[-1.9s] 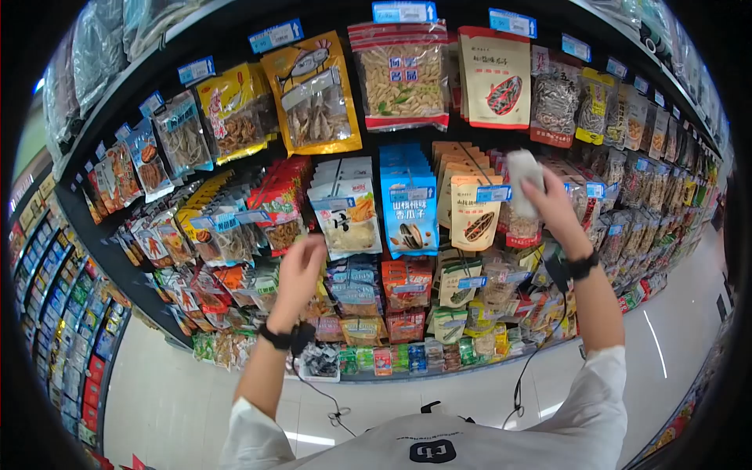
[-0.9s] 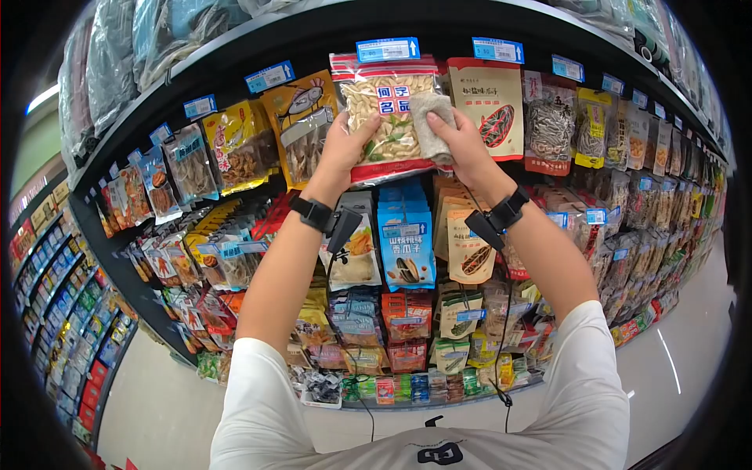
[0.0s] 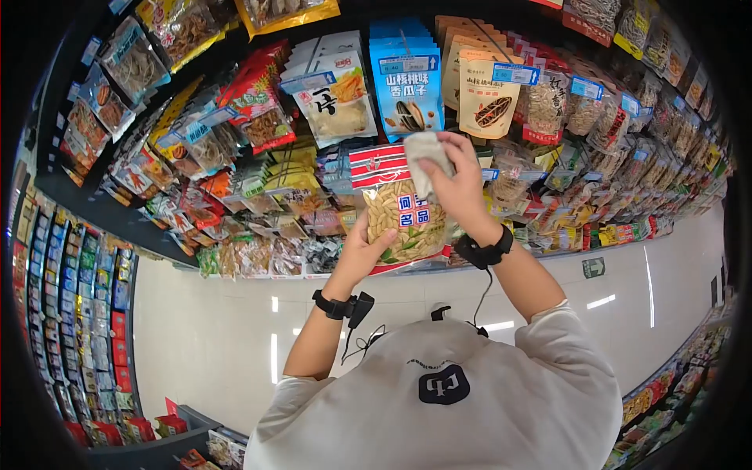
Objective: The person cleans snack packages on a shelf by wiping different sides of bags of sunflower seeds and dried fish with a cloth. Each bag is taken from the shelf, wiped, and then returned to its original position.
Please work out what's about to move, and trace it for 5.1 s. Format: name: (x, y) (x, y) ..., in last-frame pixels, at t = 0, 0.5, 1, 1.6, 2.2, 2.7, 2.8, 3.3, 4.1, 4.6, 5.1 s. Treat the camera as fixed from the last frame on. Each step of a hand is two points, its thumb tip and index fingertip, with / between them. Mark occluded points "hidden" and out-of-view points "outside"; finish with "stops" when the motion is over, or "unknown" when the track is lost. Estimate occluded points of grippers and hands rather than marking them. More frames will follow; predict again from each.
folded gray-white cloth: (425, 160) (433, 167) (379, 187) (364, 186) (360, 198) (393, 180) (399, 189) (405, 217) (406, 176) (381, 188) (349, 195)
clear sunflower seed bag with red stripes: (401, 209) (396, 210) (404, 210) (395, 206) (385, 194) (373, 184) (366, 182) (363, 175) (359, 176) (367, 170) (378, 178)
left hand: (395, 229)/(387, 201) (387, 232)/(379, 204) (396, 229)/(390, 207) (393, 231)/(387, 206) (383, 225)/(377, 206) (371, 204)/(365, 186) (364, 202)/(359, 184) (352, 194)/(358, 178) (337, 189)/(378, 172) (340, 189)/(379, 173) (400, 225)/(390, 187)
right hand: (422, 167)/(429, 149) (432, 163)/(436, 143) (406, 192)/(389, 167) (392, 192)/(373, 176) (387, 200)/(369, 185) (408, 201)/(402, 180) (413, 200)/(407, 178) (423, 222)/(411, 205) (408, 204)/(399, 181) (390, 197)/(386, 167) (372, 199)/(346, 184)

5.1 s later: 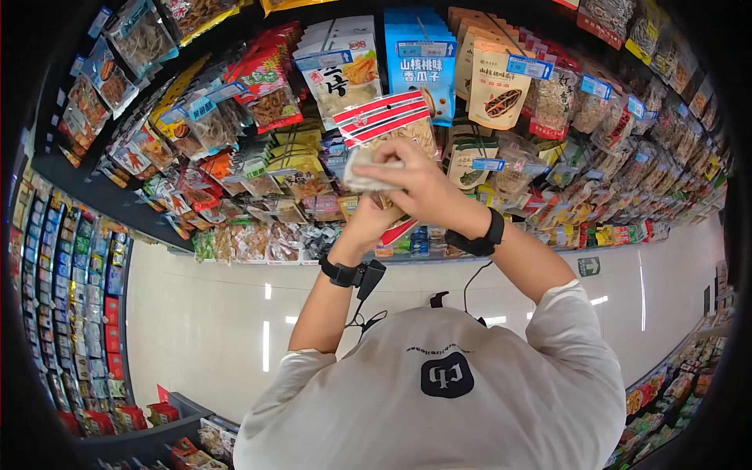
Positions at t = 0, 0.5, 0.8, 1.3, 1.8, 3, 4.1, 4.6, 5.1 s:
folded gray-white cloth: (365, 172) (367, 209) (392, 215) (430, 154) (476, 150) (424, 142) (386, 165) (398, 166) (435, 142)
clear sunflower seed bag with red stripes: (391, 159) (378, 157) (369, 158) (410, 116) (414, 149) (417, 184) (412, 174) (391, 164) (385, 163)
left hand: (411, 206)/(402, 169) (329, 172)/(381, 166) (334, 167)/(373, 149) (355, 158)/(393, 118) (386, 156)/(379, 131) (403, 192)/(399, 164) (397, 189)/(392, 166) (386, 188)/(373, 155) (362, 178)/(360, 156)
right hand: (389, 177)/(364, 159) (393, 213)/(368, 206) (417, 217)/(392, 214) (406, 166)/(430, 124) (463, 154)/(469, 132) (438, 157)/(430, 139) (414, 172)/(398, 154) (422, 170)/(408, 155) (437, 161)/(423, 145)

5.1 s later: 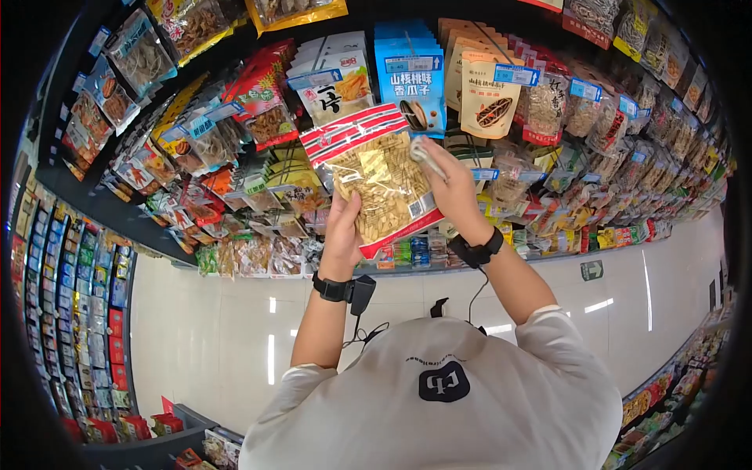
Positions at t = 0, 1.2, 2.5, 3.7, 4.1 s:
folded gray-white cloth: (423, 156) (397, 215) (444, 100) outside outside
clear sunflower seed bag with red stripes: (376, 179) (364, 172) (405, 48) outside outside
left hand: (353, 193)/(352, 172) (330, 176)/(367, 157) (433, 111)/(383, 53) outside outside
right hand: (426, 175)/(411, 159) (411, 221)/(393, 217) (416, 102)/(423, 54) outside outside

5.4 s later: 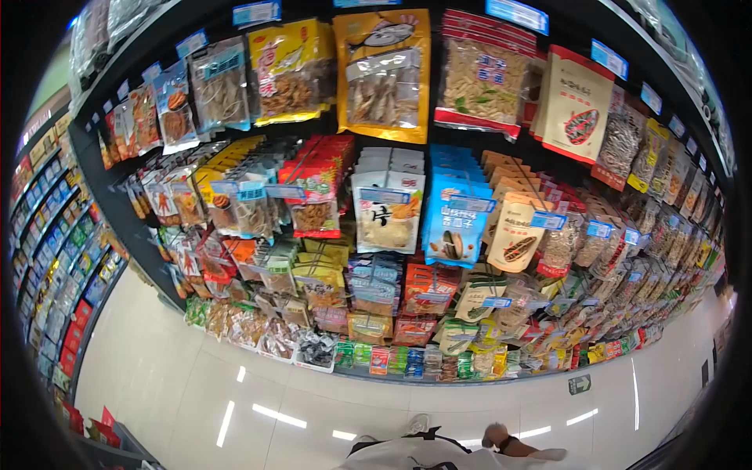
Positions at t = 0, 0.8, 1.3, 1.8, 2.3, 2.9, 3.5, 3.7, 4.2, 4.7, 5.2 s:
folded gray-white cloth: hidden (461, 410) (460, 380) (456, 326) (418, 100) (412, 89) (406, 108) (368, 224) (334, 295) (403, 263) (410, 263)
yellow dried fish bag with cartoon fish: (383, 78) (383, 78) (383, 78) (383, 78) (383, 78) (376, 74) (355, 88) (345, 203) (350, 288) (376, 310) (392, 314)
left hand: (326, 442)/(325, 445) (321, 452)/(321, 455) (297, 430)/(299, 433) (282, 340)/(281, 343) (334, 113)/(324, 95) (352, 78)/(345, 77) (332, 104)/(326, 84) (332, 227)/(317, 196) (341, 310)/(333, 282) (364, 330)/(360, 299) (377, 331)/(371, 300)
right hand: (485, 441)/(487, 442) (459, 422)/(462, 420) (448, 433)/(450, 430) (449, 331)/(460, 318) (409, 96)/(421, 91) (403, 75)/(408, 74) (398, 98)/(407, 89) (383, 236)/(384, 201) (350, 307)/(337, 281) (403, 285)/(399, 267) (406, 285)/(398, 267)

